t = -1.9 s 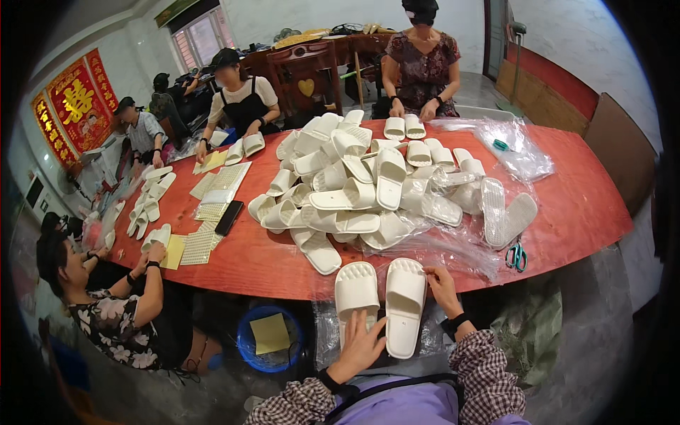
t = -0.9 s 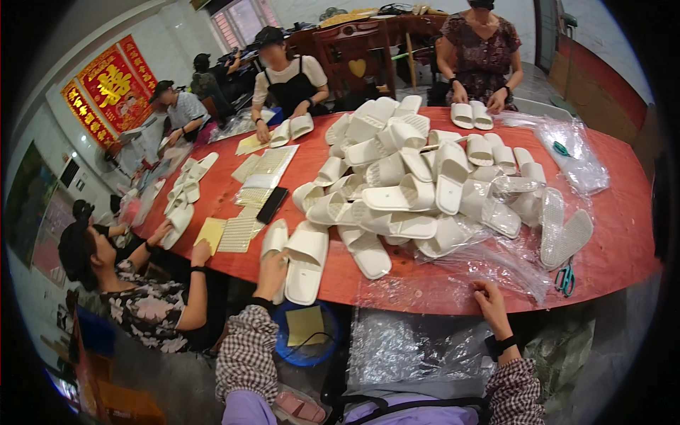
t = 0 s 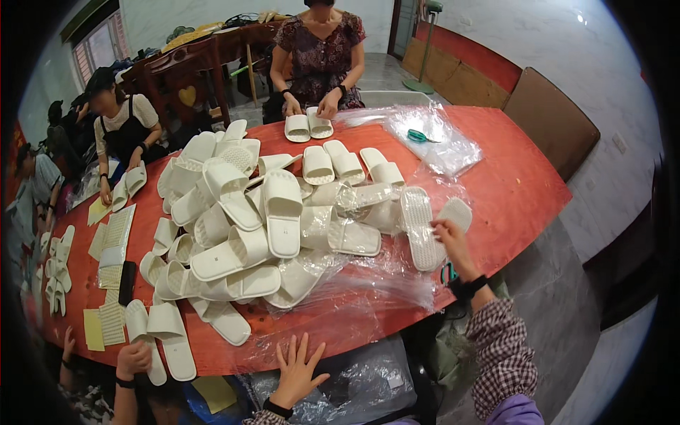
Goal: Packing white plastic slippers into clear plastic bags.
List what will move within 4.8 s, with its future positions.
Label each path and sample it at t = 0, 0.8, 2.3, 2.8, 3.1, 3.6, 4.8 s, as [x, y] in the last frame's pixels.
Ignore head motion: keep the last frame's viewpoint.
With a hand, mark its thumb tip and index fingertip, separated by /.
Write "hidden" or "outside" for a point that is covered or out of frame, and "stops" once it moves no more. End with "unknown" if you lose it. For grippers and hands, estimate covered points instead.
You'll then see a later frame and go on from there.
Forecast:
white plastic slipper: [419, 227] hidden [287, 342] [287, 358] stops
white plastic slipper: [452, 223] [438, 232] [311, 376] [318, 384] [318, 387] [313, 381] [309, 382]
clear plastic bag: [436, 221] [432, 225] [311, 366] [312, 385] [313, 390] [310, 389] [306, 420]
left hand: [328, 377]/[322, 346] [318, 357]/[313, 345] [240, 355]/[236, 339] [306, 387]/[291, 375] [293, 381]/[293, 372] [273, 375]/[279, 377] [280, 414]/[287, 404]
right hand: [434, 228]/[428, 225] [433, 194]/[430, 189] [369, 403]/[357, 396] [337, 312]/[331, 299] [339, 314]/[335, 303] [351, 290]/[352, 287] [355, 279]/[357, 287]

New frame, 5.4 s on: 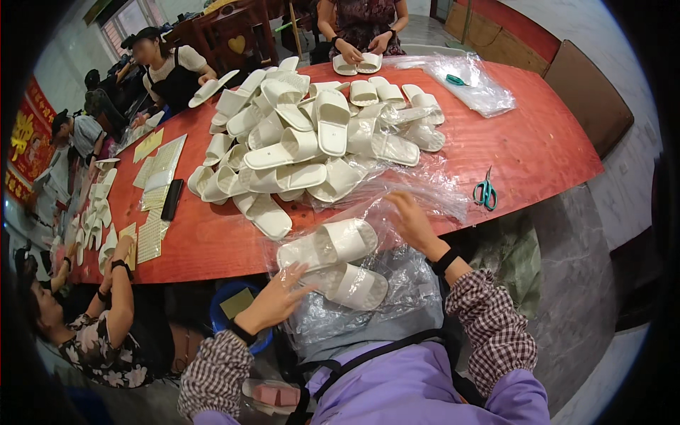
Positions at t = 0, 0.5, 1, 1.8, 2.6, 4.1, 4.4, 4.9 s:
white plastic slipper: [327, 245] [330, 249] [267, 271] [357, 258] [320, 264] stops
white plastic slipper: [345, 285] [359, 286] [302, 293] [432, 264] [361, 246] [355, 250] stops
left hand: [296, 297]/[311, 282] [342, 284]/[347, 276] [285, 294]/[291, 283] [403, 304]/[394, 270] [362, 272]/[351, 252] [337, 309]/[341, 286] [338, 309]/[342, 284] [344, 309]/[345, 284]
right hand: [390, 213]/[388, 196] [371, 243]/[372, 214] [368, 251]/[368, 215] [361, 264]/[348, 240] [385, 232]/[378, 212] [485, 212]/[486, 209] [494, 208]/[493, 206] [483, 202]/[484, 198]

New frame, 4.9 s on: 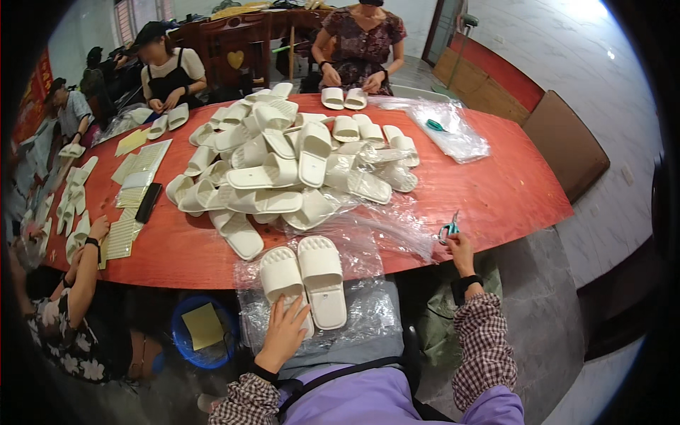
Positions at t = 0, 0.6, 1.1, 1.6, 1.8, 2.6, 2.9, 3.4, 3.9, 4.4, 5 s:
thin clear plastic tie: hidden hidden hidden hidden [459, 244] [484, 255] [532, 283] [504, 289] [454, 296] [363, 300] [311, 290]
left hand: [306, 331]/[309, 307] [306, 330]/[310, 307] [306, 330]/[307, 305] [338, 307]/[344, 282] [396, 273]/[404, 255] [426, 247]/[422, 244] [430, 248]/[427, 243] [435, 260]/[444, 242] [356, 348]/[360, 340] [306, 353]/[305, 350] [303, 314]/[294, 295]
right hand: [448, 241]/[449, 238] [467, 221]/[468, 223] [495, 212]/[494, 212] [484, 226]/[484, 227] [483, 229]/[482, 230] [519, 249]/[517, 250] [568, 285]/[566, 283] [572, 270]/[570, 267] [530, 331]/[535, 328] [408, 276]/[405, 273] [316, 298]/[315, 280]

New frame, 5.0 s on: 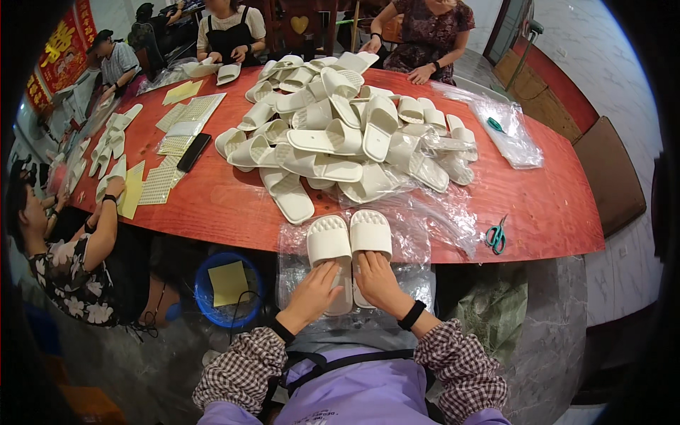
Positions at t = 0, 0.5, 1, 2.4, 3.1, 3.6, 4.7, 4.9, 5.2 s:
white plastic slipper: [330, 260] [332, 258] [330, 258] [334, 258] [321, 241] [323, 239] hidden hidden [321, 235]
thin clear plastic tie: [354, 266] [352, 267] [369, 247] hidden hidden hidden hidden hidden hidden
left hand: [341, 288]/[336, 267] [363, 288]/[343, 257] [357, 276]/[339, 263] [357, 295]/[351, 278] [357, 223]/[355, 221] [360, 223]/[359, 220] [355, 227]/[355, 225] stops
right hand: [357, 275]/[360, 256] [357, 257]/[365, 260] [384, 249]/[382, 242] [353, 220]/[351, 218] [366, 215]/[361, 216] [368, 218]/[364, 219] [360, 222]/[360, 221] stops

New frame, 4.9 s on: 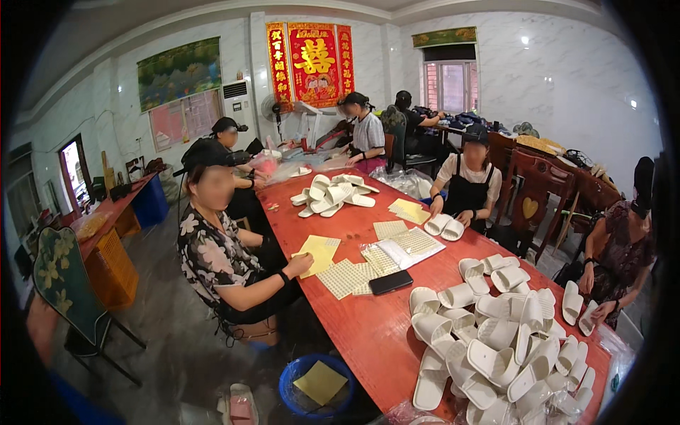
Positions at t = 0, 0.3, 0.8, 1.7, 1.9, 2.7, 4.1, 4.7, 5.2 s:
white plastic slipper: hidden outside outside outside outside outside [377, 310] hidden hidden
white plastic slipper: outside outside outside outside outside outside [382, 346] hidden hidden
right hand: outside outside outside outside outside outside outside outside [507, 381]/[508, 375]

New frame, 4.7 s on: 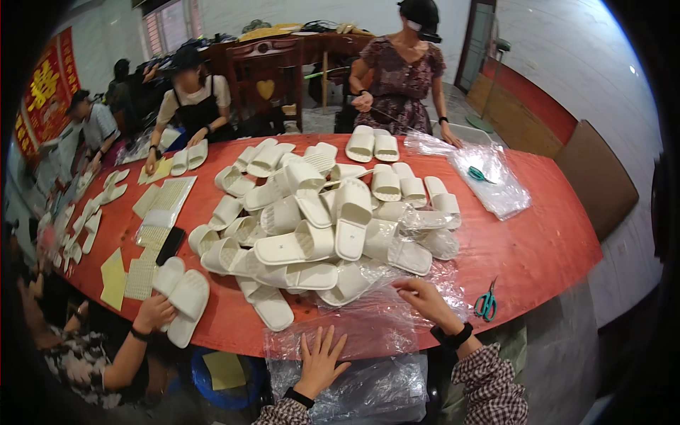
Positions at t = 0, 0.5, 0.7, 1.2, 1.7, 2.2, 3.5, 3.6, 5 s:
white plastic slipper: [352, 218] [352, 218] [352, 208] [332, 218] [336, 381] [377, 373] [363, 363] stops
white plastic slipper: [308, 193] [308, 193] [308, 193] [315, 185] [291, 375] [343, 352] [320, 367] stops
left hand: [349, 364]/[343, 337] [345, 367]/[340, 339] [346, 370]/[340, 342] [353, 366]/[347, 338] [349, 359]/[341, 333] [310, 365]/[310, 347] [311, 378]/[309, 368] [312, 378]/[309, 367] [343, 406]/[348, 390]
right hand: [397, 295]/[392, 289] [323, 251]/[320, 245] [333, 220]/[324, 202] [343, 190]/[345, 170] [349, 364]/[348, 326] [374, 367]/[379, 345] [351, 364]/[348, 332] [351, 363]/[347, 330] [496, 313]/[496, 308]

